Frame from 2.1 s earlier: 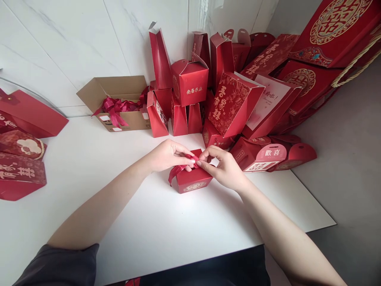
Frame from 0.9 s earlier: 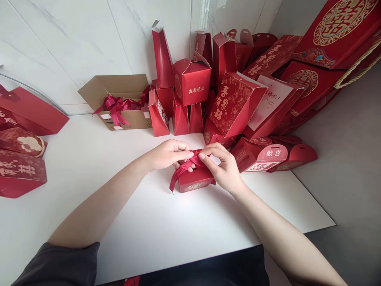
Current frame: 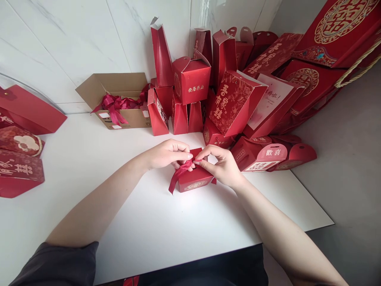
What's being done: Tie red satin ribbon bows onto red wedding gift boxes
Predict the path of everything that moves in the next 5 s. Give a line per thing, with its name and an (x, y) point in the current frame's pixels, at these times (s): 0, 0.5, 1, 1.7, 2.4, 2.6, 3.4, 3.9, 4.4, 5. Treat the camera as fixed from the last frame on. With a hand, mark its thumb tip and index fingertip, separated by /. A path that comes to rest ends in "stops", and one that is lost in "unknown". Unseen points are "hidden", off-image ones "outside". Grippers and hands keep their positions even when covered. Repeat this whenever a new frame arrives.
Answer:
small square red gift box: (195, 176) (195, 176) (193, 172) (186, 175) (184, 175) (183, 175) (183, 174) (183, 173) (184, 174) (183, 177)
red satin ribbon: (190, 164) (191, 165) (190, 162) (195, 170) (185, 164) (184, 164) (185, 166) (183, 165) (186, 169) (184, 172)
left hand: (196, 156)/(186, 164) (195, 169)/(192, 159) (187, 161)/(195, 162) (185, 162)/(191, 165) (176, 167)/(176, 167) (177, 166)/(177, 163) (164, 170)/(164, 176) (162, 166)/(163, 168) (176, 182)/(186, 185) (177, 169)/(181, 168)
right hand: (197, 161)/(197, 162) (199, 164)/(195, 169) (200, 160)/(195, 156) (195, 162)/(189, 165) (189, 163)/(186, 164) (188, 163)/(185, 164) (196, 163)/(196, 165) (198, 161)/(197, 163) (198, 157)/(197, 162) (191, 171)/(193, 174)

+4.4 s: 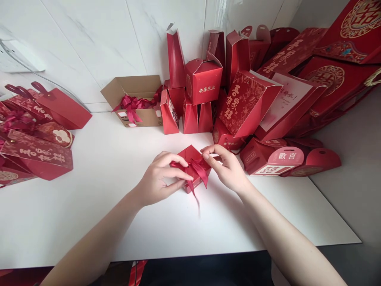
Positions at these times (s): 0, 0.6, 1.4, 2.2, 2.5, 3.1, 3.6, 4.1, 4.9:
small square red gift box: (190, 170) (190, 173) (192, 177) (192, 177) (192, 177) (192, 177) (193, 179) (192, 179) (189, 178)
red satin ribbon: (193, 165) (191, 168) (194, 171) (193, 171) (193, 171) (193, 171) (194, 174) (193, 173) (190, 174)
left hand: (183, 177)/(192, 180) (184, 165)/(188, 164) (189, 170)/(189, 171) (189, 171)/(189, 172) (188, 172)/(188, 173) (188, 172)/(189, 173) (190, 175)/(191, 175) (189, 174)/(190, 172) (181, 171)/(182, 178)
right hand: (205, 154)/(204, 159) (197, 167)/(199, 170) (196, 158)/(201, 169) (195, 162)/(202, 170) (198, 156)/(204, 165) (197, 162)/(207, 172) (193, 158)/(199, 169) (198, 151)/(201, 166) (197, 179)/(199, 178)

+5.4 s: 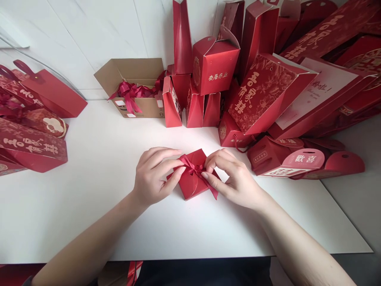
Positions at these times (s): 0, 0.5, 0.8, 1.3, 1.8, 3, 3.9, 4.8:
left hand: (180, 168)/(184, 166) (182, 168)/(184, 167) (181, 169)/(177, 174) (185, 163)/(174, 174) (186, 159)/(180, 173) (185, 160)/(182, 178) (179, 155)/(178, 171) (179, 154)/(187, 163)
right hand: (205, 175)/(210, 176) (203, 176)/(208, 175) (204, 174)/(207, 174) (205, 169)/(205, 175) (206, 169)/(207, 178) (204, 171)/(208, 177) (208, 165)/(216, 176) (214, 157)/(210, 155)

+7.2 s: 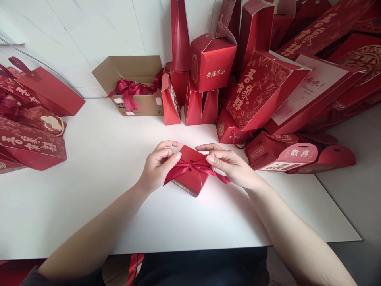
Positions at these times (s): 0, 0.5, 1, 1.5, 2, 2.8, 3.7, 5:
small square red gift box: (191, 172) (192, 170) (192, 170) (190, 173) (185, 160) (180, 167) (190, 177) (191, 180)
red satin ribbon: (191, 166) (192, 165) (192, 165) (190, 166) (187, 152) (181, 156) (192, 171) (191, 174)
left hand: (179, 154)/(169, 169) (178, 154)/(172, 167) (179, 151)/(171, 168) (178, 151)/(172, 167) (176, 152)/(167, 164) (175, 153)/(159, 163) (180, 160)/(173, 168) (184, 183)/(181, 162)
right hand: (208, 158)/(213, 173) (209, 158)/(217, 172) (211, 156)/(218, 173) (211, 169)/(212, 159) (185, 188)/(172, 183) (214, 154)/(211, 145) (209, 158)/(210, 169) (206, 164)/(212, 172)

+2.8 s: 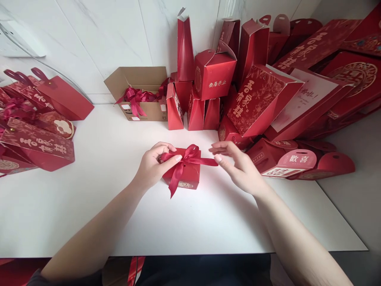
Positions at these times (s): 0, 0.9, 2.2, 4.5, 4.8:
small square red gift box: (183, 170) (193, 179) (194, 183) (186, 139) (181, 131)
red satin ribbon: (185, 160) (194, 174) (194, 177) (187, 137) (181, 130)
left hand: (179, 157)/(164, 165) (184, 163)/(177, 171) (187, 185)/(185, 165) (187, 156)/(171, 133) (181, 146)/(165, 125)
right hand: (216, 158)/(213, 150) (212, 161)/(212, 172) (209, 168)/(214, 175) (199, 160)/(198, 140) (191, 150)/(190, 131)

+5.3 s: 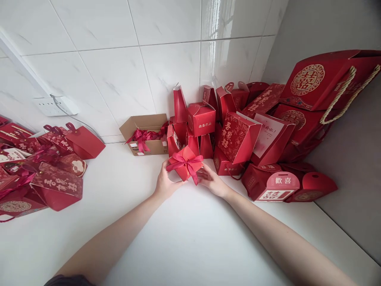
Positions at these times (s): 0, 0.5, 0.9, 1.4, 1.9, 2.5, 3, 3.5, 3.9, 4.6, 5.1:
small square red gift box: (186, 164) (184, 164) (185, 159) (188, 169) (192, 170) (190, 176) (146, 167) (97, 164) (89, 162) stops
red satin ribbon: (186, 162) (184, 162) (185, 155) (187, 157) (188, 157) (182, 165) (140, 155) (91, 158) (81, 156) (88, 151) (88, 151)
tapered red box with cartoon couple: (173, 140) (173, 140) (173, 140) (173, 140) (173, 140) (173, 140) (173, 140) (173, 140) (173, 140) (172, 142) (174, 158)
left hand: (185, 180)/(172, 158) (186, 179)/(173, 160) (185, 176)/(170, 157) (178, 169)/(181, 163) (185, 181)/(186, 166) (180, 186)/(188, 170) (145, 177)/(143, 160) (109, 165)/(86, 165) (103, 167)/(78, 167) (174, 141)/(168, 130) (165, 147)/(166, 147)
right hand: (197, 181)/(194, 162) (201, 177)/(197, 159) (201, 175)/(196, 160) (200, 179)/(201, 156) (199, 178)/(203, 154) (203, 175)/(195, 164) (193, 185)/(191, 187) (192, 188)/(190, 190) (191, 187)/(190, 189) (192, 186)/(188, 188) (195, 178)/(194, 177)

